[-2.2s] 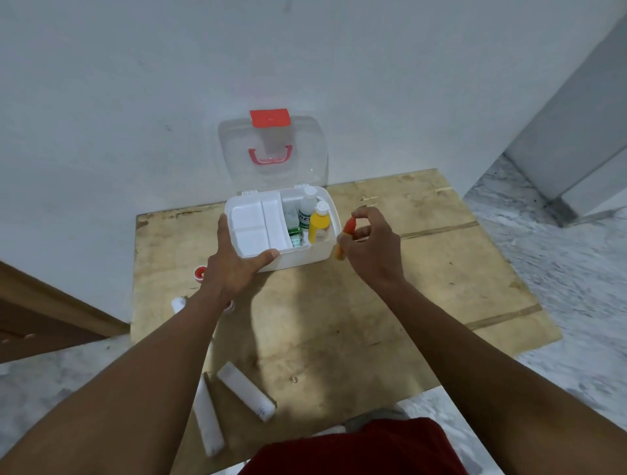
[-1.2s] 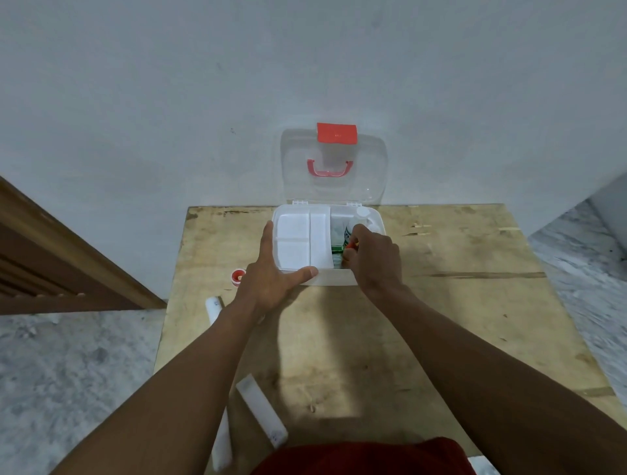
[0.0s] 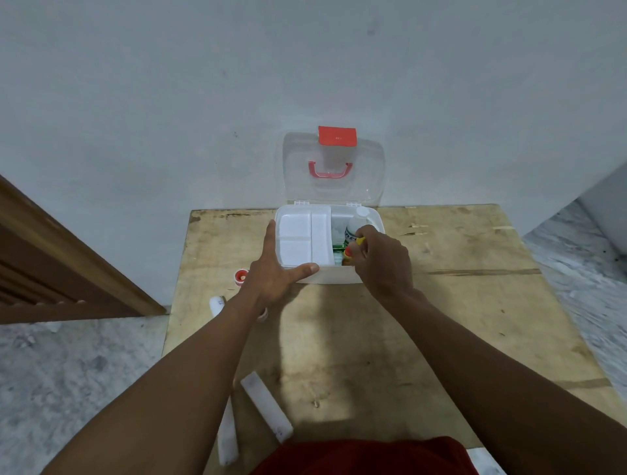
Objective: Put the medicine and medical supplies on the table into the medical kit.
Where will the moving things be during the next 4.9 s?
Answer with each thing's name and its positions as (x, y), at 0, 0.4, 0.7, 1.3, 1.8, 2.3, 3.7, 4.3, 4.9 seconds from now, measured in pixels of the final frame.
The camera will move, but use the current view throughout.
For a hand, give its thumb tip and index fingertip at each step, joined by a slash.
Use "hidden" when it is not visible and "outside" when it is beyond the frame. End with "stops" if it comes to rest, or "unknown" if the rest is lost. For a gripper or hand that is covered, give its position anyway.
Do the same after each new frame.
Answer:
pair of white wrapped gauze rolls: (265, 405) (265, 405) (265, 405) (265, 405) (260, 398) (243, 394) (346, 228) (351, 237) (362, 244)
left hand: (318, 264)/(281, 219) (319, 265)/(286, 221) (320, 265)/(293, 224) (326, 275)/(269, 240) (273, 388)/(205, 392) (266, 402)/(240, 415) (359, 220)/(342, 199) (358, 226)/(340, 214) (358, 242)/(371, 225)
right hand: (354, 242)/(358, 238) (354, 290)/(380, 237) (347, 276)/(368, 219) (352, 270)/(368, 215) (353, 267)/(367, 220) (352, 266)/(370, 216) (363, 263)/(366, 217) stops

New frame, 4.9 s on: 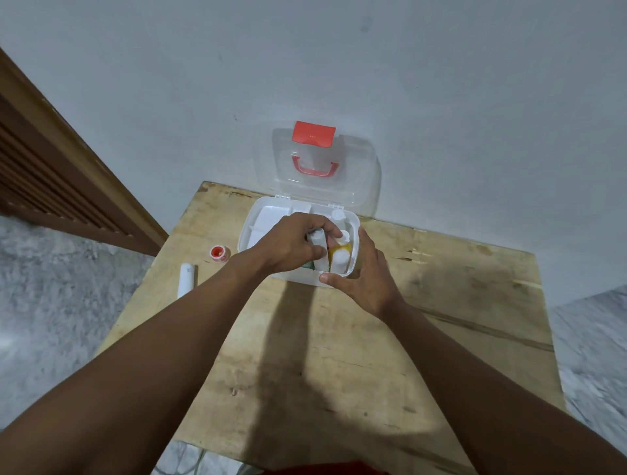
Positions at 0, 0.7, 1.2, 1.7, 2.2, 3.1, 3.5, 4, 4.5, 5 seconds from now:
white bandage roll: (186, 282) (186, 282) (186, 282) (186, 282) (184, 274) (182, 251) (280, 215) (295, 231) (295, 230) (290, 235)
left hand: (319, 252)/(338, 238) (329, 248)/(334, 246) (331, 250)/(330, 252) (272, 246)/(280, 239) (198, 297)/(195, 279) (181, 261)/(171, 229) (279, 232)/(278, 193) (299, 241)/(297, 213) (296, 233)/(295, 207) (280, 230)/(278, 208)

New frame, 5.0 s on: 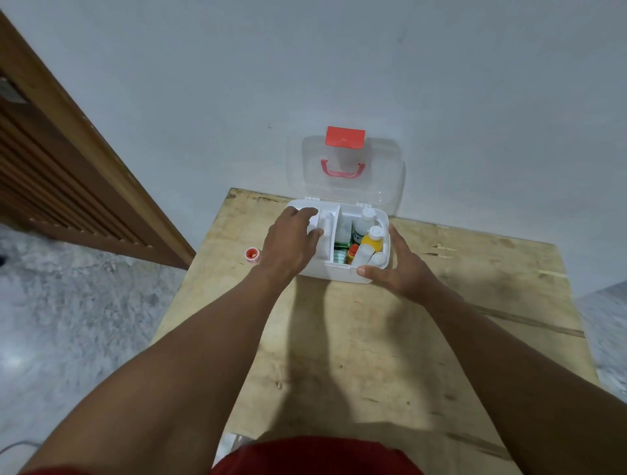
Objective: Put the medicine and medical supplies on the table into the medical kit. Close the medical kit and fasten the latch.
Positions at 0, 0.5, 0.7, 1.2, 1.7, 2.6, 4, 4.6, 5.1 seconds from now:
small red and white tape roll: (253, 255) (253, 255) (253, 255) (253, 255) (258, 251) (302, 207) hidden (303, 218) (303, 218)
left hand: (318, 228)/(313, 208) (243, 278)/(235, 262) (256, 286)/(229, 267) (279, 258)/(245, 245) (266, 253)/(256, 246) (309, 215)/(302, 198) (321, 231)/(311, 198) (310, 265)/(297, 214) (308, 263)/(290, 209)
right hand: (358, 270)/(377, 222) (351, 273)/(366, 225) (355, 271)/(366, 227) (359, 269)/(380, 222) (359, 266)/(379, 219) (358, 268)/(369, 223) (349, 266)/(376, 219) (342, 267)/(366, 222) (350, 267)/(381, 234)

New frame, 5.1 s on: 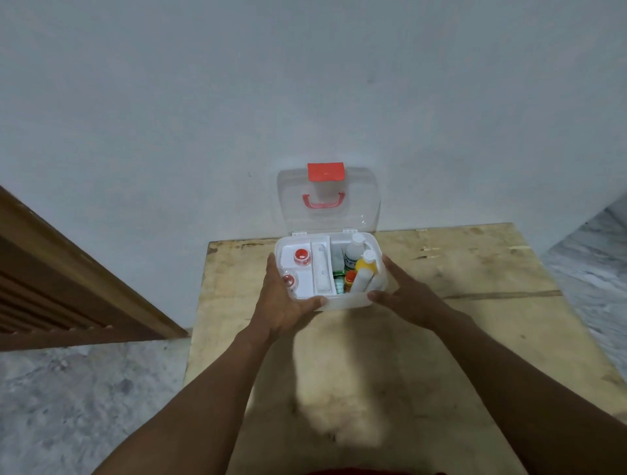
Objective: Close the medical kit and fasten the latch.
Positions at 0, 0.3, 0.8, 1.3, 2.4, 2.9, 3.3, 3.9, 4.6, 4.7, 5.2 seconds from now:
left hand: (329, 301)/(295, 252) (323, 300)/(289, 252) (322, 293)/(288, 249) (324, 291)/(288, 249) (324, 296)/(283, 265) (323, 304)/(273, 256) (322, 298)/(278, 254) (323, 314)/(280, 256) (329, 299)/(277, 258) stops
right hand: (366, 292)/(382, 252) (366, 291)/(385, 257) (356, 199)/(363, 189) (334, 167)/(339, 164) (346, 296)/(344, 285) (348, 305)/(346, 285) (334, 317)/(339, 290) (348, 311)/(369, 256) (337, 300)/(372, 261) stops

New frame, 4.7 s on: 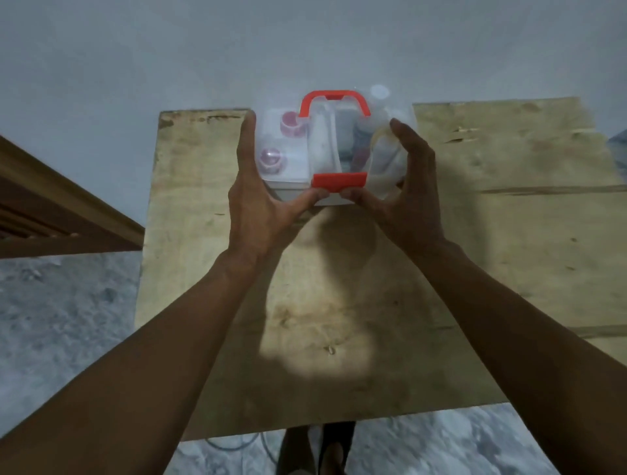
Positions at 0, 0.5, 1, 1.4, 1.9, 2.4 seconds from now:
clear plastic medical kit with red handle and latch: (333, 144) (335, 144) (335, 142) (331, 131) (327, 92) (329, 94)
left hand: (330, 182)/(252, 121) (328, 182)/(255, 127) (331, 181)/(259, 124) (331, 176)/(253, 111) (326, 132)/(251, 83) (323, 138)/(250, 85)
right hand: (344, 186)/(397, 128) (345, 184)/(399, 124) (344, 181)/(395, 125) (341, 168)/(389, 123) (336, 132)/(390, 78) (340, 130)/(393, 82)

